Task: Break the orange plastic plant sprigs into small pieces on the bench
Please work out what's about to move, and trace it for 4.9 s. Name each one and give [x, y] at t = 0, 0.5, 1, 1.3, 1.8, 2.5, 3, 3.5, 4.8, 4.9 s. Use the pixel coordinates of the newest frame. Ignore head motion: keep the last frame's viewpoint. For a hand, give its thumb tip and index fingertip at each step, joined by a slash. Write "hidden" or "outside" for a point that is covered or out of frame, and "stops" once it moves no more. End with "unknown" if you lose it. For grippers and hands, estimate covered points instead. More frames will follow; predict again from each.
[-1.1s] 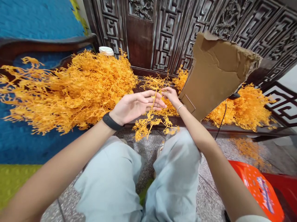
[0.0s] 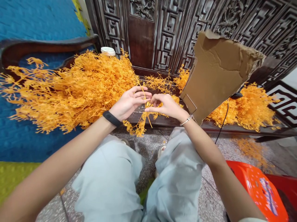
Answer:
orange plastic plant sprig: [143, 117] [143, 116] [142, 118] [142, 116] [139, 119] [140, 120] [147, 122] [149, 122] [142, 119] [141, 118]
left hand: [148, 102]/[147, 90] [147, 101]/[146, 89] [146, 105]/[148, 95] [144, 103]/[146, 92] [140, 100]/[143, 92] [146, 89]/[141, 99] [149, 82]/[141, 99] [139, 77]/[136, 94] [136, 77]/[139, 86] [134, 77]/[137, 85]
right hand: [145, 111]/[151, 108] [153, 98]/[155, 98] [153, 94]/[157, 97] [151, 99]/[153, 99] [148, 104]/[152, 101] [153, 104]/[155, 108] [160, 108]/[159, 110] [168, 100]/[164, 101] [165, 90]/[166, 91] [161, 88]/[162, 91]

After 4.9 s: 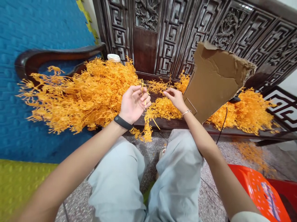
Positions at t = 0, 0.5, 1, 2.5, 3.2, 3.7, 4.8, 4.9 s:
orange plastic plant sprig: [147, 120] [152, 127] [155, 115] [143, 122] [149, 119] [147, 121] [154, 115] [154, 115]
left hand: [142, 83]/[144, 91] [139, 82]/[146, 87] [148, 93]/[151, 98] [157, 105]/[153, 106] [148, 93]/[143, 100] [154, 96]/[150, 101] [146, 88]/[146, 95] [145, 89]/[144, 97]
right hand: [164, 93]/[164, 96] [152, 115]/[153, 119] [161, 92]/[161, 100] [153, 107]/[152, 103] [163, 95]/[168, 96] [163, 97]/[168, 92] [159, 92]/[167, 90] [166, 90]/[172, 88]

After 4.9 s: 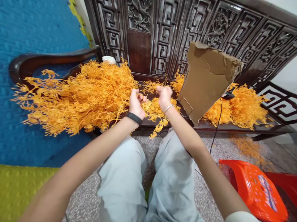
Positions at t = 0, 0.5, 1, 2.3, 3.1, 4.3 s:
orange plastic plant sprig: [149, 113] [141, 117] [143, 116] [145, 112] [141, 118] [144, 120]
left hand: [139, 89]/[139, 96] [129, 89]/[130, 96] [131, 88]/[131, 96] [133, 82]/[132, 96] [133, 87]/[130, 99] [136, 87]/[135, 99]
right hand: [161, 89]/[167, 87] [167, 97]/[167, 97] [163, 95]/[163, 97] [150, 91]/[154, 93] [172, 98]/[173, 98] [146, 112]/[148, 115]

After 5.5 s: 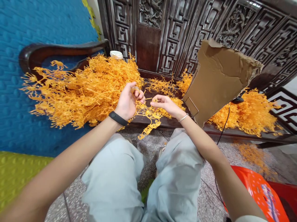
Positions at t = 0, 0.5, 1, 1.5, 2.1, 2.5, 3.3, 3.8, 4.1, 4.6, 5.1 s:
orange plastic plant sprig: [147, 115] [147, 114] [148, 113] [147, 113] [146, 113] [144, 115] [139, 117] [144, 114] [146, 108] [151, 104] [155, 113]
left hand: [136, 80]/[134, 94] [136, 80]/[135, 94] [135, 79]/[135, 93] [134, 78]/[133, 92] [132, 79]/[132, 92] [132, 80]/[132, 92] [125, 80]/[128, 92] [125, 80]/[126, 92] [131, 82]/[130, 93] [137, 83]/[138, 93] [143, 84]/[143, 96]
right hand: [149, 104]/[154, 104] [153, 105]/[152, 98] [153, 102]/[160, 100] [152, 103]/[158, 101] [153, 104]/[153, 101] [147, 111]/[152, 102] [143, 112]/[142, 111] [149, 106]/[146, 102] [154, 98]/[155, 93] [156, 90]/[156, 85] [168, 88]/[168, 84]

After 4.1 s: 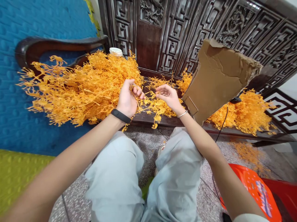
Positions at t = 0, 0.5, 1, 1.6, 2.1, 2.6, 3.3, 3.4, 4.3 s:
orange plastic plant sprig: [148, 106] [152, 103] [157, 111] [146, 112] [149, 113] [150, 111] [152, 108] [152, 107] [161, 105]
left hand: [133, 79]/[133, 91] [139, 80]/[140, 91] [145, 82]/[145, 93] [145, 82]/[139, 95] [142, 81]/[137, 94] [143, 82]/[138, 95] [146, 81]/[142, 94] [147, 81]/[142, 94] [153, 85]/[154, 95]
right hand: [156, 96]/[157, 91] [157, 88]/[157, 84] [169, 87]/[169, 82] [176, 98]/[176, 97] [159, 101]/[156, 103] [154, 99]/[154, 97] [158, 94]/[163, 94] [158, 94]/[162, 94] [168, 87]/[170, 86]

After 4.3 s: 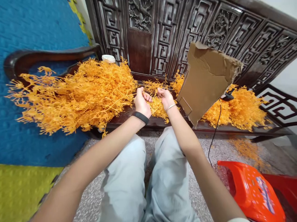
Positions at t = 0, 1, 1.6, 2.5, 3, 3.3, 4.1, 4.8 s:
orange plastic plant sprig: [152, 107] [150, 113] [143, 114] [141, 112] [142, 110] [142, 109] [142, 111] [141, 111]
left hand: [142, 89]/[142, 98] [140, 86]/[137, 98] [130, 85]/[129, 97] [123, 82]/[124, 94] stops
right hand: [159, 89]/[160, 89] [173, 101]/[175, 99] [141, 112]/[143, 111] [142, 101]/[144, 101] [146, 97]/[148, 96] [150, 98]/[147, 98] [173, 92]/[172, 90] [166, 102]/[166, 103]

